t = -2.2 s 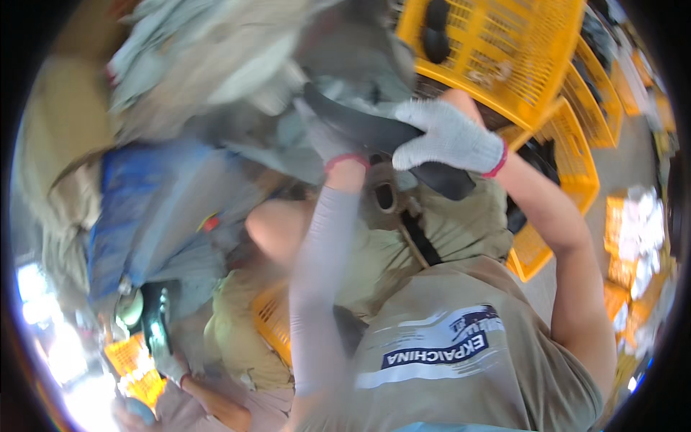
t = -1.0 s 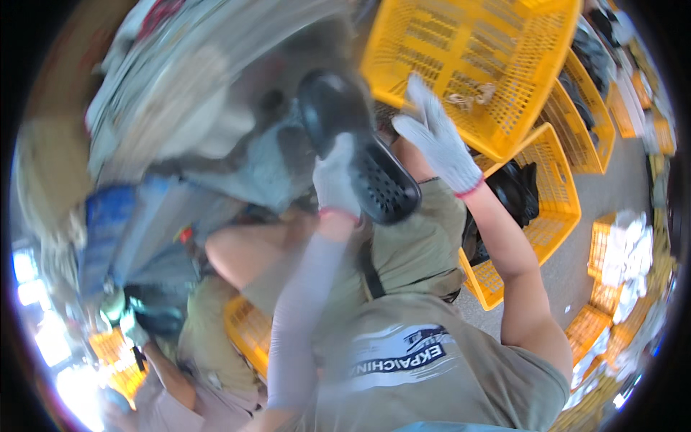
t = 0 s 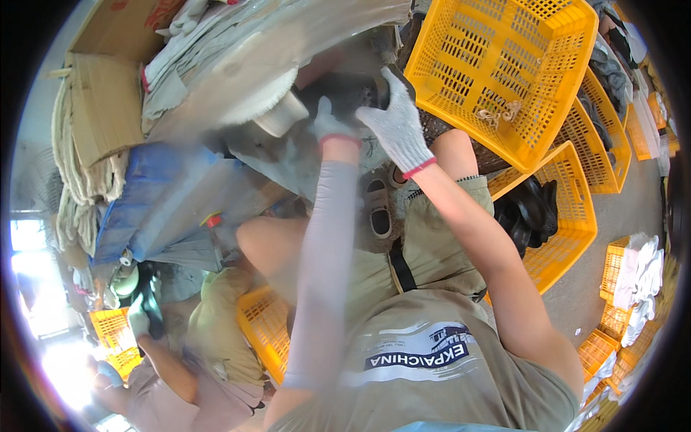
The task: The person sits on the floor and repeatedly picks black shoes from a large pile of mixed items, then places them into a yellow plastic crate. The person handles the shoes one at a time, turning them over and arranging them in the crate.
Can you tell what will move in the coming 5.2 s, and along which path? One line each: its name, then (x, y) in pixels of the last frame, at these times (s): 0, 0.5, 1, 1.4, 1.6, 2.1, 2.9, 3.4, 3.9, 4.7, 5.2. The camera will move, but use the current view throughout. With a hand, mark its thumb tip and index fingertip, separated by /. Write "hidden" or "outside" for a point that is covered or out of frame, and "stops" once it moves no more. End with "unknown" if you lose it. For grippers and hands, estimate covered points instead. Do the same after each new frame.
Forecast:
black clog shoe: (354, 95) (328, 118) (358, 100) (329, 103) (324, 128) (348, 124) (316, 132) (320, 130) (334, 168) (330, 168) (302, 142)
left hand: (323, 99)/(340, 88) (318, 125)/(313, 116) (326, 90)/(341, 97) (316, 133)/(303, 127) (313, 130)/(299, 124) (315, 99)/(325, 116) (324, 122)/(323, 114) (292, 123)/(311, 114) (281, 128)/(306, 116) (306, 149)/(295, 137) (289, 120)/(299, 115)
right hand: (363, 113)/(390, 73) (331, 93)/(342, 88) (381, 128)/(400, 87) (349, 99)/(346, 88) (342, 90)/(343, 88) (341, 122)/(348, 96) (312, 168)/(326, 144) (314, 145)/(324, 125) (311, 166)/(312, 145) (327, 179)/(327, 150) (310, 163)/(323, 157)

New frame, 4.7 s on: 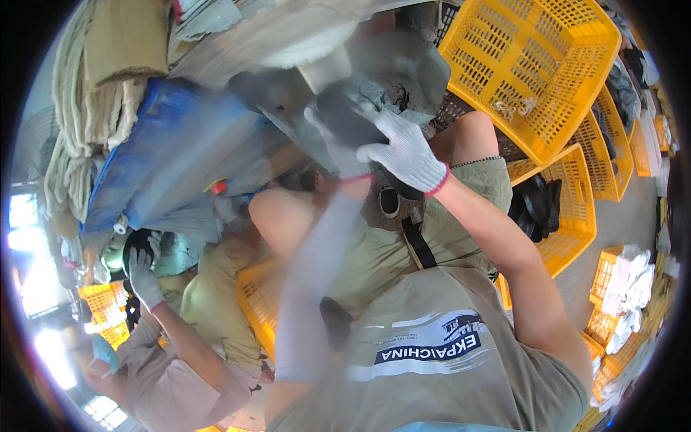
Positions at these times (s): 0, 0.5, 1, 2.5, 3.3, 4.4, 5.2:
black clog shoe: (362, 135) (331, 104) (330, 98) (324, 104) (360, 138) (371, 137) (435, 145)
left hand: (335, 113)/(322, 101) (318, 82)/(327, 79) (314, 88)/(329, 80) (374, 109)/(372, 97) (310, 107)/(334, 85) (378, 112)/(372, 110) (420, 164)/(409, 148)
right hand: (362, 144)/(364, 114) (348, 125)/(362, 120) (343, 105)/(349, 97) (337, 117)/(345, 90) (363, 151)/(359, 113) (346, 103)/(333, 101) (416, 108)/(396, 111)

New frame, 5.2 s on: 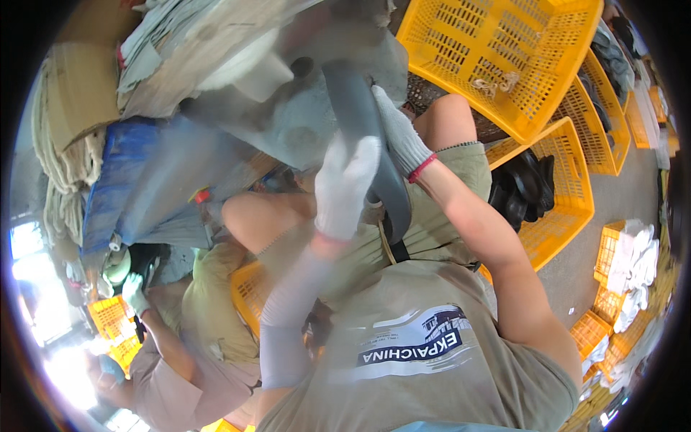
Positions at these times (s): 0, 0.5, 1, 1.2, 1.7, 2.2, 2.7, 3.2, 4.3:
black clog shoe: (367, 140) (309, 139) (350, 146) (417, 132) (570, 216) (628, 213) (628, 213) hidden hidden
yellow crate with white string: (499, 56) (499, 56) (499, 56) (499, 56) (499, 56) (499, 56) (499, 56) (499, 56) (589, 187)
yellow crate partly filled with shoes: (537, 189) (537, 189) (537, 189) (537, 189) (537, 189) (551, 193) (562, 189) (572, 151) (570, 140)
left hand: (373, 157)/(363, 142) (327, 128)/(309, 119) (351, 169)/(340, 146) (276, 120)/(327, 105) (348, 114)/(374, 122) (401, 93)/(419, 107) (506, 176)/(511, 177) (401, 147)/(415, 159) (463, 119)/(470, 131)
right hand: (372, 99)/(354, 104) (324, 92)/(301, 104) (363, 104)/(342, 100) (427, 88)/(415, 96) (489, 232)/(493, 218) (499, 229)/(507, 234) (544, 203)/(550, 215) (575, 87)/(579, 89) (626, 293)/(632, 289)

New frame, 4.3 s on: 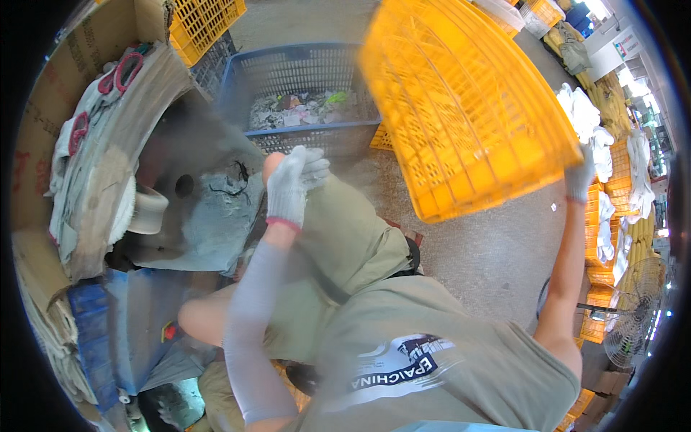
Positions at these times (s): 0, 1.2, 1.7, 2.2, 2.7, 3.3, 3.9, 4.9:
yellow crate with white string: (466, 108) (472, 192) (423, 158) (407, 174) stops
yellow crate full of shoes: (203, 24) (203, 24) (203, 24) (203, 24) (170, 3) (239, 17) (294, 45) (303, 56)
left hand: (297, 150)/(315, 154) (224, 204)/(243, 200) (222, 236)/(234, 231) (254, 250)/(262, 244) (254, 243)/(257, 236) (318, 75)/(307, 69) (316, 136)/(312, 134) (315, 36)/(279, 24)
right hand: (572, 150)/(574, 142) (431, 174)/(431, 178) (359, 133)/(367, 136) (181, 49)/(189, 45) (171, 10)/(180, 7) (282, 143)/(280, 137) (358, 91)/(367, 83) (342, 49)/(337, 31)

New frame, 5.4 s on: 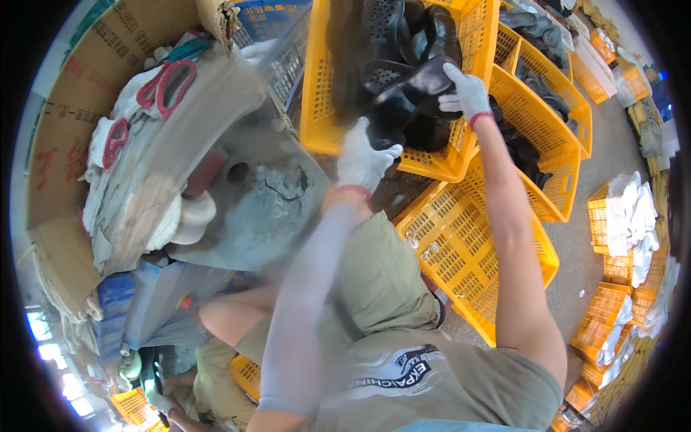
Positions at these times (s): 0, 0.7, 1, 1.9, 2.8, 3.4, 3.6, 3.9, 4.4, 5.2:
black clog shoe: (410, 95) (371, 99) (347, 194) (216, 250) (243, 176) (254, 236) (237, 198) (236, 193) (252, 241) (233, 244)
left hand: (398, 145)/(362, 121) (310, 124)/(354, 111) (305, 192)/(270, 164) (251, 244)/(234, 241) (238, 165)/(247, 156) (247, 190)/(247, 182) (238, 169)/(254, 172) (236, 173)/(251, 165) (250, 209)/(253, 205) (226, 208)/(239, 200)
right hand: (441, 71)/(444, 86) (385, 137)/(377, 112) (369, 211)/(367, 177) (247, 237)/(249, 221) (256, 189)/(268, 146) (230, 190)/(241, 160) (253, 212)/(269, 156) (264, 196)/(258, 163) (239, 184)/(245, 163) (244, 266)/(245, 249)

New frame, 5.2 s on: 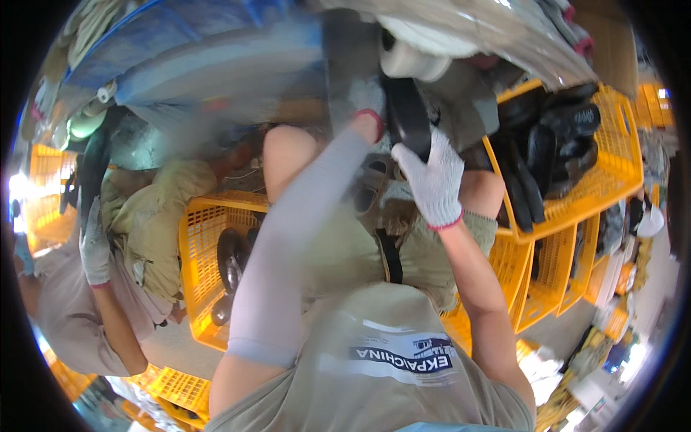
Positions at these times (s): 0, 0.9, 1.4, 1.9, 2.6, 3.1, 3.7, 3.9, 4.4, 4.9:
black clog shoe: (407, 117) (390, 94) (402, 112) (399, 154) (394, 98) (475, 240) (482, 269) (484, 278) stops
black clog shoe: (528, 186) (528, 186) (528, 186) (528, 186) (528, 186) (528, 185) (454, 135) (444, 94) (405, 84) (446, 94)
left hand: (374, 74)/(383, 80) (403, 78)/(418, 81) (403, 67)/(409, 70) (399, 113)/(413, 114) (377, 64)/(395, 65) (493, 173)/(496, 181) (455, 105)/(469, 111) (427, 66)/(438, 73) (386, 81)/(381, 77) (434, 67)/(430, 76)
right hand: (397, 143)/(412, 133) (391, 113)/(414, 95) (387, 135)/(409, 91) (413, 215)/(420, 180) (389, 109)/(404, 94) (526, 171)/(531, 158) (497, 180)/(532, 154) (475, 125)/(509, 108) (446, 81)/(450, 81) (464, 129)/(506, 109)

